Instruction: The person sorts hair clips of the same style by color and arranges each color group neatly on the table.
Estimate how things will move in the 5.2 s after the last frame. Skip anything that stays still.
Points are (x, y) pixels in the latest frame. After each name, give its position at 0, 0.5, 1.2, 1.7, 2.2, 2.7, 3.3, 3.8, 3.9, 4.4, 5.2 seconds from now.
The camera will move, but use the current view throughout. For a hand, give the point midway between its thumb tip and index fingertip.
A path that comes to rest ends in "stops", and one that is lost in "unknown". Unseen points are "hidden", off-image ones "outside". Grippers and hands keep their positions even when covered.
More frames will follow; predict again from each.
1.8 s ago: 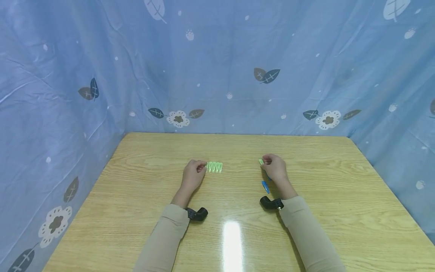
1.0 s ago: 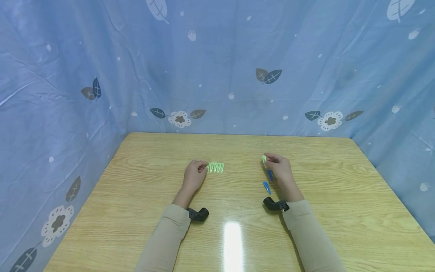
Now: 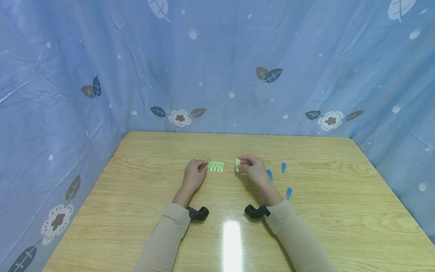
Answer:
light green hair clip: (237, 165) (229, 166) stops
left hand: (208, 166) (208, 166) (208, 166) (208, 167) (208, 167) (208, 166) (211, 164) (248, 175) (257, 178) (269, 185) (269, 184)
right hand: (239, 162) (230, 165) (228, 165) (227, 166) (231, 163) (249, 165) (278, 173) (296, 182) (298, 184) (296, 190) (293, 191)

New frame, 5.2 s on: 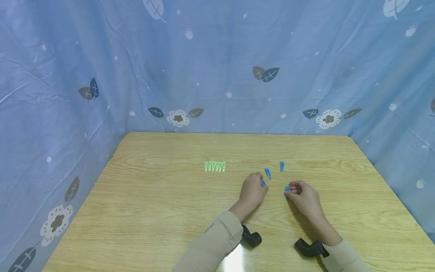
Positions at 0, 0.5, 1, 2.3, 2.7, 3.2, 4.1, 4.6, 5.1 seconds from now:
blue hair clip: (264, 184) (263, 183) (260, 181) (204, 177) (204, 178) stops
blue hair clip: (287, 190) (288, 190) (288, 190) hidden (288, 191) (288, 191) (288, 191) (265, 185) (231, 181)
left hand: (267, 183) (265, 182) (262, 181) (205, 176) (205, 178) (205, 178) stops

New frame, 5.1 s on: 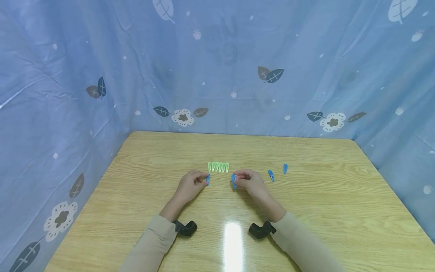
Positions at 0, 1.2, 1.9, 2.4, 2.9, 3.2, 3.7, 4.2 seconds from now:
blue hair clip: (234, 181) (212, 178) stops
right hand: (236, 179) (214, 178) (223, 172) (248, 170) (277, 166) (289, 165) stops

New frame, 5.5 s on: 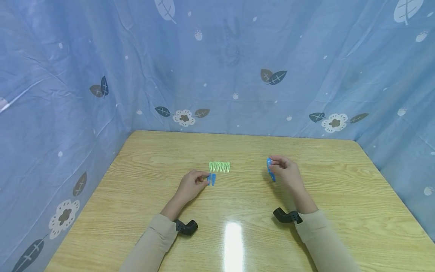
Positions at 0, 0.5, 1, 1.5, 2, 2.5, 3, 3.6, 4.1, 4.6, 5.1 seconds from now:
blue hair clip: (269, 164) (244, 169) (224, 175) (220, 177) stops
right hand: (271, 162) (245, 168) (226, 175) (221, 177) (219, 178) (220, 178) (227, 172) (253, 167) (275, 169) stops

